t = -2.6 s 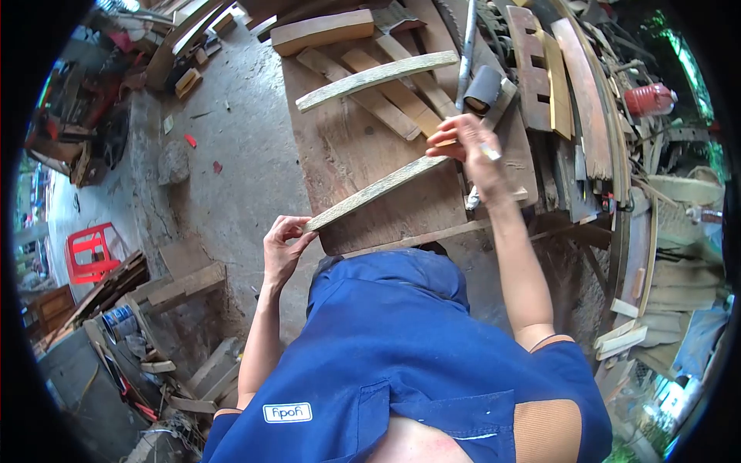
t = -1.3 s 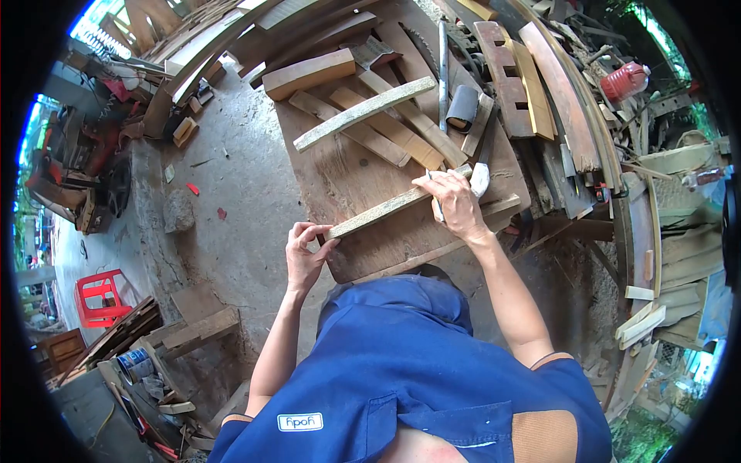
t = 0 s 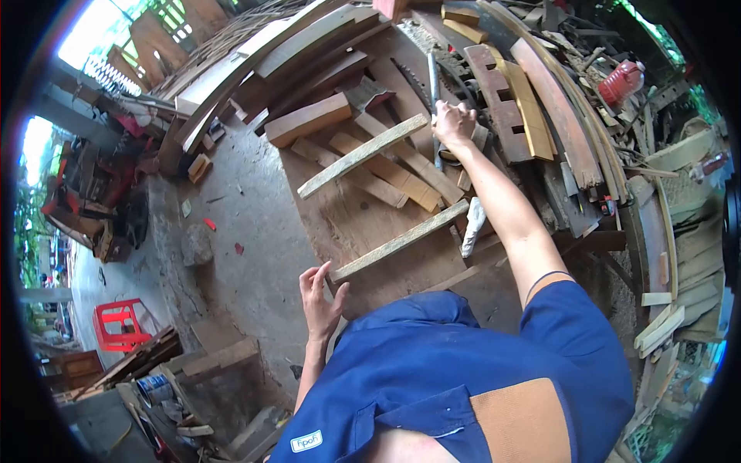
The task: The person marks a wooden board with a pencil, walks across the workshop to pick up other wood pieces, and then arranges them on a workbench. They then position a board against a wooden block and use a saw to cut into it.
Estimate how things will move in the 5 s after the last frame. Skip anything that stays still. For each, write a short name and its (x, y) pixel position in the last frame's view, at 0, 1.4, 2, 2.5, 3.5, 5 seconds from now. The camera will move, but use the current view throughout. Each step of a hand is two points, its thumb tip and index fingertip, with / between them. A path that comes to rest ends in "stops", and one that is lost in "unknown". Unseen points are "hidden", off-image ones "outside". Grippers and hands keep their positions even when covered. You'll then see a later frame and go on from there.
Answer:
yellow pencil: hidden (466, 182) (413, 305) (425, 315) (450, 275) (384, 230)
curved orange-brown wooden board: (391, 174) (403, 178) (355, 276) (370, 298) (417, 239) (404, 149)
left hand: (346, 286)/(328, 263) (341, 287)/(334, 271) (373, 282)/(376, 274) (369, 299)/(365, 286) (350, 280)/(338, 262) (344, 281)/(330, 266)
right hand: (438, 119)/(439, 111) (445, 199)/(440, 175) (398, 317)/(396, 278) (417, 330)/(409, 296) (427, 283)/(439, 253) (372, 234)/(370, 231)

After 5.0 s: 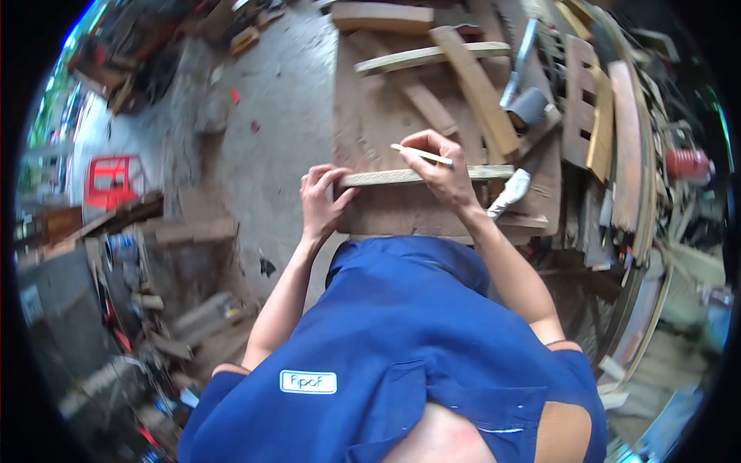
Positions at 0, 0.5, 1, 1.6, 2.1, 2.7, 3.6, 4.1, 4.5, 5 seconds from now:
pale narrow wooden slat: (419, 176) (419, 176) (419, 177) (418, 175) (419, 174) (421, 175) (422, 176) (427, 174) (421, 176) (359, 181)
yellow pencil: (421, 154) (396, 177) (403, 176) (406, 171) (405, 168) (402, 164) (419, 158) hidden hidden hidden
left hand: (351, 191)/(343, 169) (348, 192)/(345, 173) (349, 192)/(344, 175) (350, 192)/(343, 175) (348, 193)/(344, 174) (349, 192)/(344, 173) (350, 192)/(343, 172) (353, 192)/(347, 175) (352, 191)/(342, 168) (348, 155)/(357, 146)
right hand: (406, 152)/(405, 149) (342, 184)/(351, 182) (339, 187)/(347, 186) (340, 183)/(349, 184) (342, 181)/(350, 182) (340, 180)/(349, 182) (363, 165)/(368, 162) (495, 90)/(503, 58) (435, 188)/(431, 171) (417, 197)/(430, 178)

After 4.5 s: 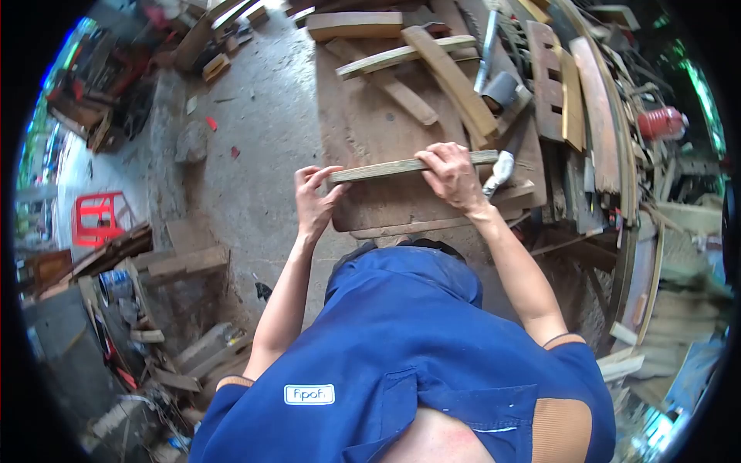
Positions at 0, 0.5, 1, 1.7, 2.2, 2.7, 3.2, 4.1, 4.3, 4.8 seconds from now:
pale narrow wooden slat: (411, 166) (357, 174) (358, 167) (366, 171) (368, 168) (372, 159) (371, 158) (294, 143) (231, 188) (223, 198)
hand saw with white wrapped handle: (499, 172) (499, 172) (522, 156) (517, 167) (484, 155) (495, 148) stops
notched reddish wooden block: (545, 79) (545, 79) (545, 79) (545, 79) (545, 79) (545, 79) (544, 60) (486, 68) (400, 196) (393, 181)
left hand: (348, 188)/(336, 167) (344, 148)/(349, 141) (377, 155)/(389, 129) (383, 179)/(400, 154) (386, 177)/(402, 150) (385, 172)/(398, 142) (384, 168)/(394, 135) (298, 163)/(285, 139) (243, 199)/(225, 186) (233, 217)/(217, 204)
right hand: (427, 173)/(421, 157) (414, 178)/(424, 158) (516, 176)/(532, 166) (507, 189)/(507, 191) (501, 179)/(510, 165) (456, 44)/(456, 38) (534, 79)/(553, 62) (531, 117)/(516, 60) (412, 212)/(368, 209) (403, 199)/(363, 191)

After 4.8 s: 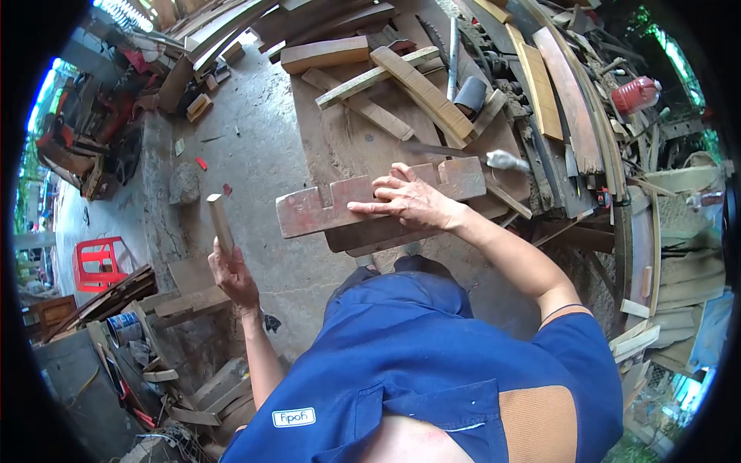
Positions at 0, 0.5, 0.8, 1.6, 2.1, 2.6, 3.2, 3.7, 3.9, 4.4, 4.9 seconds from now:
pale narrow wooden slat: (222, 231) (341, 214) (361, 196) (351, 199) (346, 202) (344, 203) (350, 202) stops
hand saw with white wrapped handle: (469, 155) (469, 155) (469, 155) (491, 144) (460, 179) (428, 198) (436, 200) (435, 195) (440, 204) (442, 216) (440, 203)
notched reddish wooden block: (380, 197) (404, 183) stops
short wooden offcut stick: (508, 199) (538, 194) (551, 192) (577, 192) stops
left hand: (234, 248)/(217, 237) (353, 223)/(359, 193) (375, 205)/(390, 178) (371, 203)/(385, 179) (405, 197)/(410, 175) (403, 196)/(407, 181) (415, 192)/(419, 178) (417, 190)/(420, 179) (418, 189)/(421, 177) (416, 189)/(420, 177) (417, 161)/(406, 162)
right hand: (391, 212)/(352, 210) (496, 186)/(507, 167) (556, 201)/(562, 193) (519, 154)/(514, 147) (466, 208)/(464, 207) (431, 225)/(437, 226) (441, 231)/(444, 229) (441, 217)/(441, 214) (446, 231)/(446, 227) (446, 241)/(450, 240) (444, 239)/(449, 238)

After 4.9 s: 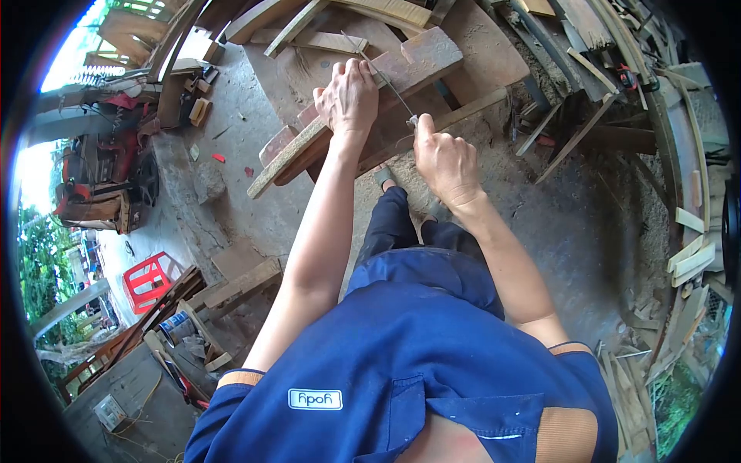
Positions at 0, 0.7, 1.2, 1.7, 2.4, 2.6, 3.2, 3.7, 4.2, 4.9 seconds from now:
pale narrow wooden slat: (313, 132) (306, 129) (309, 127) (311, 125) (309, 126) (308, 126) (308, 127) (306, 128) (298, 104) (300, 98)
hand saw with white wrapped handle: (396, 94) (383, 79) (373, 70) (388, 84) (371, 66) (399, 100) (375, 70) (375, 70) (366, 50) (382, 75)
left hand: (364, 63)/(359, 71) (363, 65)/(356, 71) (364, 67)/(357, 69) (364, 68)/(358, 70) (364, 66)/(357, 70) (363, 66)/(358, 71) (363, 65)/(358, 70) (367, 73)/(361, 70) (356, 50)/(351, 52) (348, 37)/(346, 44)
right hand: (425, 137)/(430, 134) (409, 110)/(414, 111) (401, 98)/(406, 98) (416, 116)/(419, 115) (402, 97)/(407, 97) (420, 129)/(423, 128) (400, 96)/(406, 100) (400, 98)/(405, 97) (389, 83)/(394, 82) (398, 104)/(404, 104)

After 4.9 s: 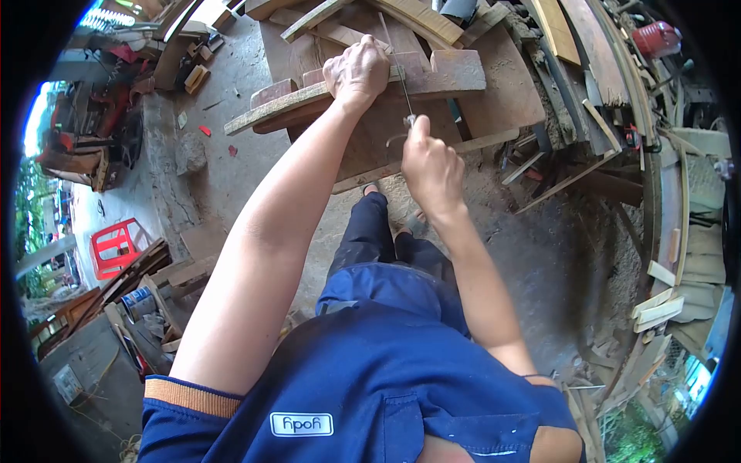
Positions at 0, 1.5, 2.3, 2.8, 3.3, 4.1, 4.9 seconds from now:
hand saw with white wrapped handle: (405, 91) (405, 84) (401, 69) (412, 88) (410, 74) (408, 73) (416, 88)
right hand: (415, 126)/(420, 126) (422, 131)/(426, 129) (414, 113)/(420, 114) (428, 136)/(432, 135) (429, 119)/(432, 115) (427, 116)/(430, 115) (434, 134)/(438, 134)

